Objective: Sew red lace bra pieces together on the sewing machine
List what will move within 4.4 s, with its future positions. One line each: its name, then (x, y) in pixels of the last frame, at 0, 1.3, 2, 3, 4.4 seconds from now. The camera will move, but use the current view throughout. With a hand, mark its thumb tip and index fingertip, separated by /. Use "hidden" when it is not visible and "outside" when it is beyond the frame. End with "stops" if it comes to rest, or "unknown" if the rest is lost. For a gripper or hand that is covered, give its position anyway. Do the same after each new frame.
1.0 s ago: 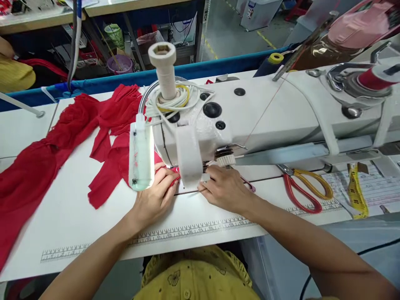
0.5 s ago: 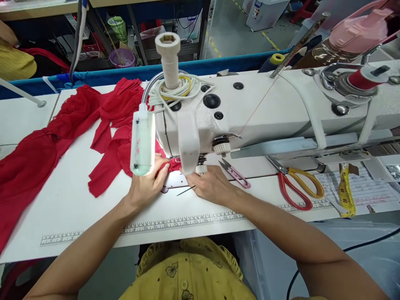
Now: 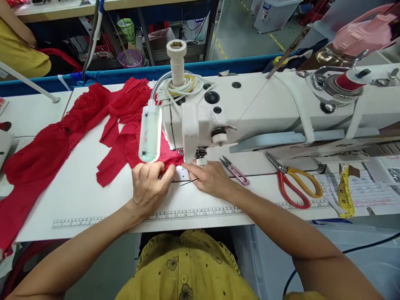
red lace bra: (136, 150) (137, 147) (132, 144) (122, 148) (137, 149)
sewing awl with brown handle: (193, 181) (189, 186) (188, 190) (188, 189) (194, 183)
right hand: (192, 170)/(182, 166) (192, 173)/(184, 170) (198, 174)/(192, 179) (200, 172)/(191, 173) (191, 173)/(188, 170)

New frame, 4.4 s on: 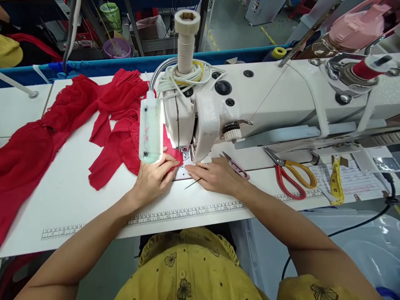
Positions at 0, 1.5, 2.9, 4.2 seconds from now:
right hand: (192, 171)/(188, 168) (197, 167)/(194, 174) (204, 159)/(202, 166) (202, 162)/(198, 166)

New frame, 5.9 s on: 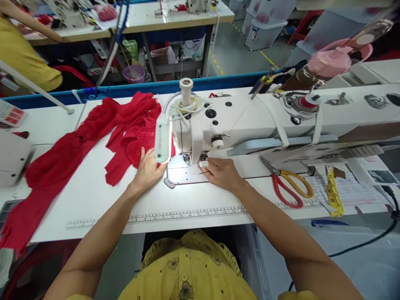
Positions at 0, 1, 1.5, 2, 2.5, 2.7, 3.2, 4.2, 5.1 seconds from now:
red lace bra: (141, 143) (152, 210) (186, 194) (187, 187) (186, 186) (186, 184) stops
sewing awl with brown handle: (206, 172) (191, 234) (195, 221) (197, 214) (193, 211) (195, 212) (197, 209) hidden hidden
left hand: (167, 160)/(169, 157) (144, 198)/(146, 198) (162, 178)/(163, 165) (181, 207)/(185, 197) (178, 211)/(184, 199) (183, 199)/(182, 190) (185, 205)/(185, 190) (183, 194)/(179, 168) (184, 195)/(180, 169)
right hand: (204, 164)/(205, 169) (172, 228)/(177, 226) (209, 189)/(206, 180) (193, 200)/(190, 195) (191, 202)/(190, 196) (193, 197)/(190, 194) (193, 198)/(189, 192) (189, 194)/(188, 171) (190, 194)/(189, 175)

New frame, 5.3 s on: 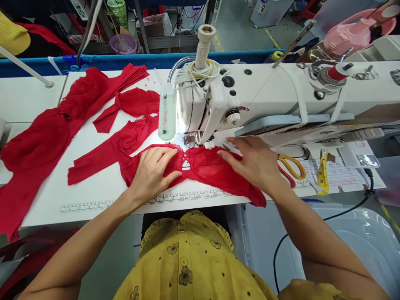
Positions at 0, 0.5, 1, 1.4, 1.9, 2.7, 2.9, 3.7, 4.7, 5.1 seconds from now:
sewing awl with brown handle: (233, 148) (250, 139) stops
left hand: (181, 170)/(178, 151) (184, 173)/(173, 168) (190, 177)/(178, 172) (180, 168)/(177, 166) (181, 167)/(187, 168) (180, 175)/(181, 154) (180, 175)/(180, 154) (181, 175)/(179, 158) stops
right hand: (220, 151)/(226, 141) (191, 178)/(191, 175) (192, 178)/(192, 173) (192, 176)/(192, 172) (191, 163)/(186, 159) (192, 176)/(189, 153) stops

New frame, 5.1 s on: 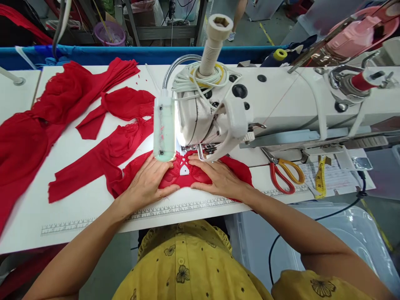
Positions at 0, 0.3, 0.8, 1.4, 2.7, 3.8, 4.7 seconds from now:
red lace bra: (184, 172) (183, 172) (184, 176) (141, 231) (122, 234) (152, 212) (148, 218)
left hand: (178, 185)/(175, 169) (178, 187)/(175, 168) (179, 188)/(175, 163) (142, 180)/(142, 181) (129, 198)/(127, 206) (166, 179)/(164, 179) (162, 188)/(161, 188)
right hand: (192, 186)/(187, 162) (191, 185)/(186, 162) (208, 161)/(207, 148) (143, 299)/(139, 265) (134, 202)/(148, 199) (170, 175)/(174, 177) (165, 192)/(171, 191)

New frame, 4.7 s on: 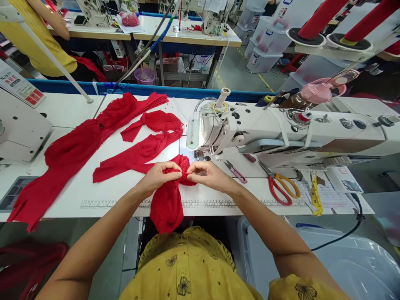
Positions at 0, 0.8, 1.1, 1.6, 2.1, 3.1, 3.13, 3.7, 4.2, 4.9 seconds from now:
red lace bra: (171, 196) (148, 161) (155, 164) (154, 166) (155, 166) (163, 157) (164, 157) (164, 154) (162, 153) (161, 152)
left hand: (185, 174)/(182, 177) (176, 172)/(176, 182) (194, 183)/(190, 179) (190, 190)/(189, 173) (190, 186)/(189, 168) (196, 178)/(199, 166) (196, 178)/(198, 166) (194, 178)/(196, 164) (196, 172)/(195, 165) (194, 169)/(194, 159)
right hand: (187, 177)/(190, 179) (182, 164)/(181, 171) (194, 169)/(188, 166) (202, 168)/(195, 162) (203, 159)/(195, 157) (205, 172)/(200, 172) (205, 172)/(200, 172) (208, 168)/(201, 166) (206, 170)/(197, 164) (207, 169)/(198, 165)

